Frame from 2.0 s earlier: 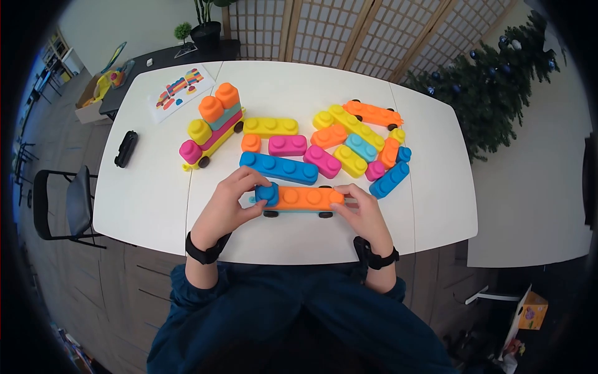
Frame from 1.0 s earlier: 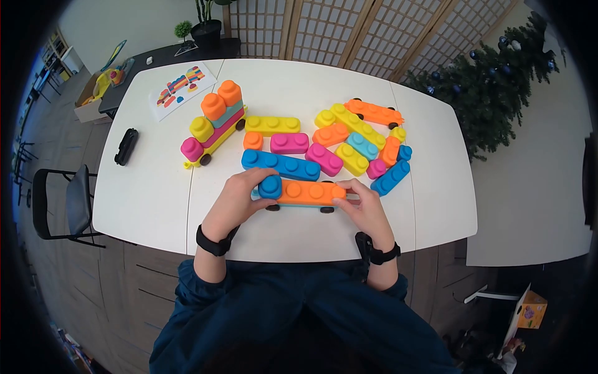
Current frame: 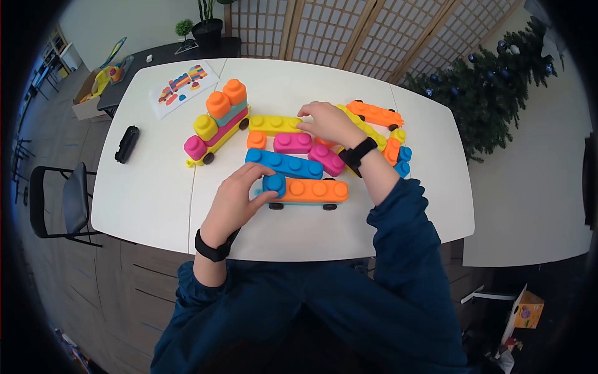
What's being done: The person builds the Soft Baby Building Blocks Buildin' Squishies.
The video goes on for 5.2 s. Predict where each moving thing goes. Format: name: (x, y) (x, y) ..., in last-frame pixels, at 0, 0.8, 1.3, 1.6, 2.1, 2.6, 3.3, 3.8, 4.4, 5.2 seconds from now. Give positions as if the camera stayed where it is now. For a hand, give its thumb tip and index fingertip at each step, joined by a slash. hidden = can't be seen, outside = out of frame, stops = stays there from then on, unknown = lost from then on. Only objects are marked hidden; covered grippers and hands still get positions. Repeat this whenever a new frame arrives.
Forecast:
yellow three-stud block: (276, 124) (300, 113) (323, 183) stops
pink two-stud block: (292, 143) (292, 143) (292, 143) (292, 143) (292, 143) (292, 143) (292, 143) (293, 143) (283, 166) (286, 177)
left hand: (272, 193)/(269, 173) (276, 191)/(272, 170) (275, 190)/(272, 168) (274, 190)/(271, 169) (276, 189)/(271, 170) (275, 191)/(270, 170) (278, 147)/(275, 143) (284, 149)/(281, 134) (267, 179)/(266, 153) (271, 190)/(274, 162)
right hand: (299, 125)/(302, 114) (323, 118)/(323, 105) (349, 188)/(350, 169) (337, 190)/(337, 172) (333, 194)/(335, 175) (343, 192)/(348, 171) (342, 191)/(346, 174) stops

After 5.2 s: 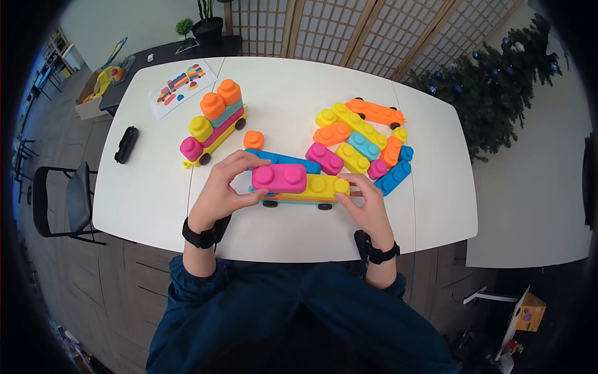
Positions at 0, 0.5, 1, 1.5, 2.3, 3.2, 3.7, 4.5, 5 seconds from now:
yellow three-stud block: (318, 187) (317, 187) (315, 187) (313, 188) (314, 189) (306, 194) (308, 198) stops
pink two-stud block: (324, 158) (324, 158) (324, 158) (324, 158) (324, 158) (335, 177) (331, 183) stops
left hand: (264, 191)/(267, 163) (275, 192)/(273, 162) (278, 191)/(270, 163) (281, 189)/(274, 161) (281, 187)/(273, 162) (281, 187)/(272, 162) (282, 186)/(272, 163) (245, 163)/(246, 141) (248, 167)/(256, 148)

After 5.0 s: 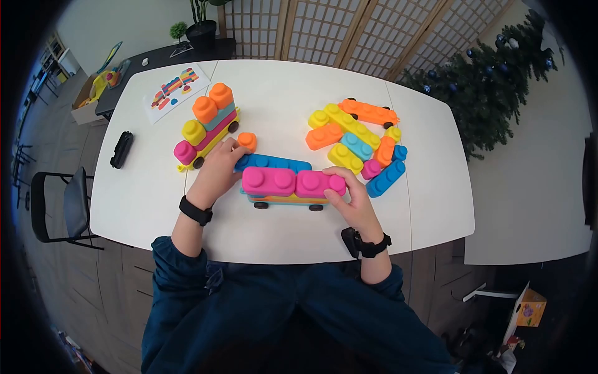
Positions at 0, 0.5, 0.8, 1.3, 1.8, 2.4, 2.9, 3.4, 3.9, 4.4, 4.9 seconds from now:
teal wheeled base with long orange block: (290, 203) (285, 204) (285, 204) (286, 204) (285, 204) (287, 205) (286, 205) (286, 204) (287, 203) (289, 115) (290, 102)
yellow three-stud block: (302, 199) (296, 200) (296, 200) (296, 200) (296, 200) (298, 200) (297, 200) (297, 200) (297, 198) (300, 109) (299, 95)
pink two-stud block: (268, 181) (263, 192) (263, 192) (268, 198) (268, 198) (268, 199) (267, 200) (270, 199) (266, 195) (266, 98) (275, 84)
pink two-stud block: (320, 185) (314, 193) (314, 193) (312, 198) (312, 198) (314, 198) (312, 199) (313, 197) (314, 196) (322, 104) (313, 86)
blue four-stud block: (273, 163) (267, 134) (293, 176) (294, 178) (294, 178) (295, 178) (294, 179) (294, 178) (293, 178) (300, 81) (296, 72)
orange one-stud block: (247, 142) (247, 142) (247, 142) (247, 142) (247, 142) (248, 141) (246, 168) (252, 170) (251, 169) (253, 64) (267, 61)
left hand: (241, 169)/(248, 150) (232, 163)/(225, 134) (254, 185)/(252, 151) (259, 188)/(256, 157) (257, 190)/(254, 158) (252, 145)/(246, 129) (257, 178)/(250, 148) (264, 188)/(255, 149) (254, 204)/(251, 169) (256, 109)/(251, 85) (267, 93)/(259, 77)
right hand: (323, 190)/(324, 170) (327, 187)/(345, 145) (340, 176)/(342, 146) (328, 181)/(332, 162) (328, 179)/(332, 161) (327, 179)/(331, 161) (327, 180)/(330, 161) (328, 180)/(331, 160) (319, 206)/(320, 182) (320, 120)/(325, 103) (314, 100)/(318, 86)

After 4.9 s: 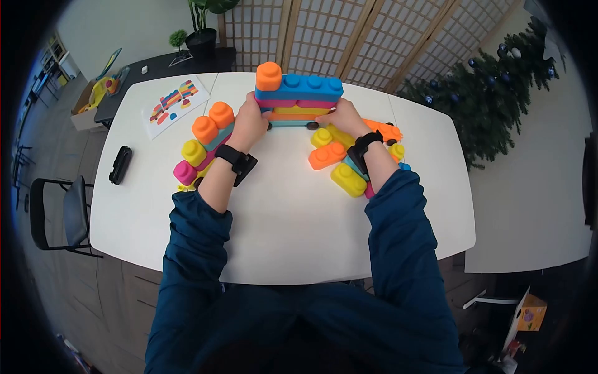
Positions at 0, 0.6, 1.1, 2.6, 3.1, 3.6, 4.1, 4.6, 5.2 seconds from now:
teal wheeled base with long orange block: (292, 121) (295, 136) stops
yellow three-stud block: (301, 111) (306, 125) stops
pink two-stud block: (317, 105) (321, 119) stops
stepped block train car on yellow base: (207, 145) (207, 145) (225, 139) (217, 145) stops
orange wheeled base: (385, 131) (385, 131) (385, 131) (297, 209) (287, 221) (299, 217) (301, 216) (300, 215) (299, 224)
blue three-stud block: (389, 220) (389, 220) (389, 220) (389, 220) (389, 220) (389, 220) (392, 214) (393, 206) (317, 227)
left hand: (269, 110)/(260, 93) (266, 120)/(259, 98) (222, 126)/(219, 109) (268, 222)/(258, 176) (269, 233)/(272, 203) (270, 229)/(272, 198) (271, 228)/(271, 198) (270, 228)/(270, 197) (273, 226)/(268, 184)
right hand: (316, 117)/(321, 102) (323, 135)/(327, 118) (323, 135)/(327, 118) (316, 214)/(310, 192) (302, 224)/(299, 209) (325, 220)/(326, 203) (390, 202)/(398, 195) (406, 193)/(409, 181) (337, 205)/(349, 192)

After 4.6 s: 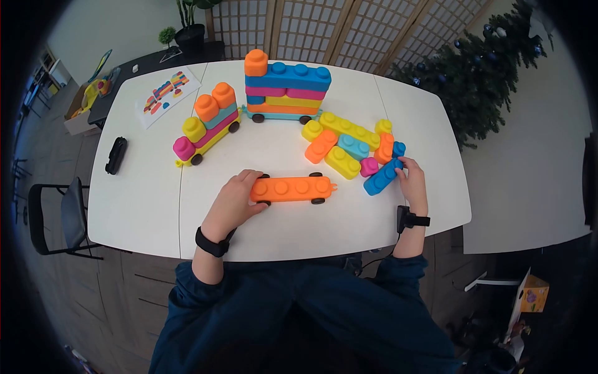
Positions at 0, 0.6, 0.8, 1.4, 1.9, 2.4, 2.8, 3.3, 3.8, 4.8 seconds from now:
orange wheeled base: (292, 189) (290, 195) stops
blue three-stud block: (383, 176) (303, 177) (281, 182) (278, 185) stops
yellow one-stud block: (312, 130) (312, 130) (312, 130) (312, 130) (312, 130) (312, 130) (313, 127) (320, 183) stops
left hand: (263, 204)/(261, 173) (265, 198)/(258, 157) (266, 198)/(261, 162) (261, 199)/(258, 173) (266, 196)/(265, 171) (266, 195)/(264, 174) unknown
right hand: (397, 167)/(399, 155) (327, 175)/(338, 162) (302, 182)/(315, 168) (294, 190)/(310, 175) (295, 189)/(309, 174) (320, 136)/(327, 127) (314, 129)/(321, 119) (326, 186)/(328, 170) (318, 189)/(322, 174) (333, 158)/(337, 146)

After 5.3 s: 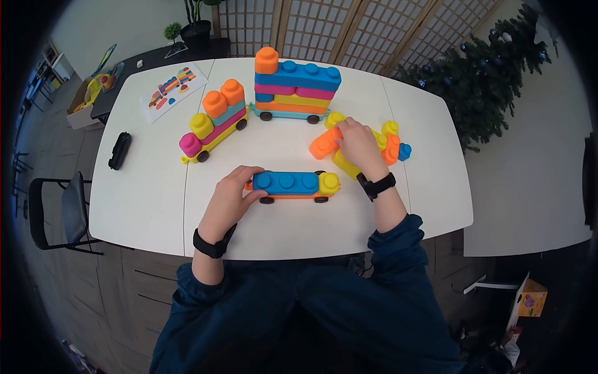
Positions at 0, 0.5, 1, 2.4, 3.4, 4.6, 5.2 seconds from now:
blue three-stud block: (286, 183) (286, 192) (301, 183) (305, 185) (305, 185) (291, 190) (293, 188)
orange two-stud block: (326, 143) (278, 174) (276, 178) (278, 177) stops
orange two-stud block: (392, 149) (392, 149) (392, 149) (392, 149) (349, 161) (322, 176) (322, 174)
left hand: (263, 192)/(261, 168) (264, 182)/(259, 152) (262, 185)/(259, 164) (272, 184)/(267, 162) (273, 183)/(267, 161) (271, 181)/(267, 160) (272, 178)/(267, 157)
right hand: (337, 138)/(338, 129) (286, 177)/(299, 161) (280, 182)/(294, 168) (344, 166)/(346, 150) (363, 166)/(364, 150) (325, 185)/(322, 162) (356, 160)/(360, 143)

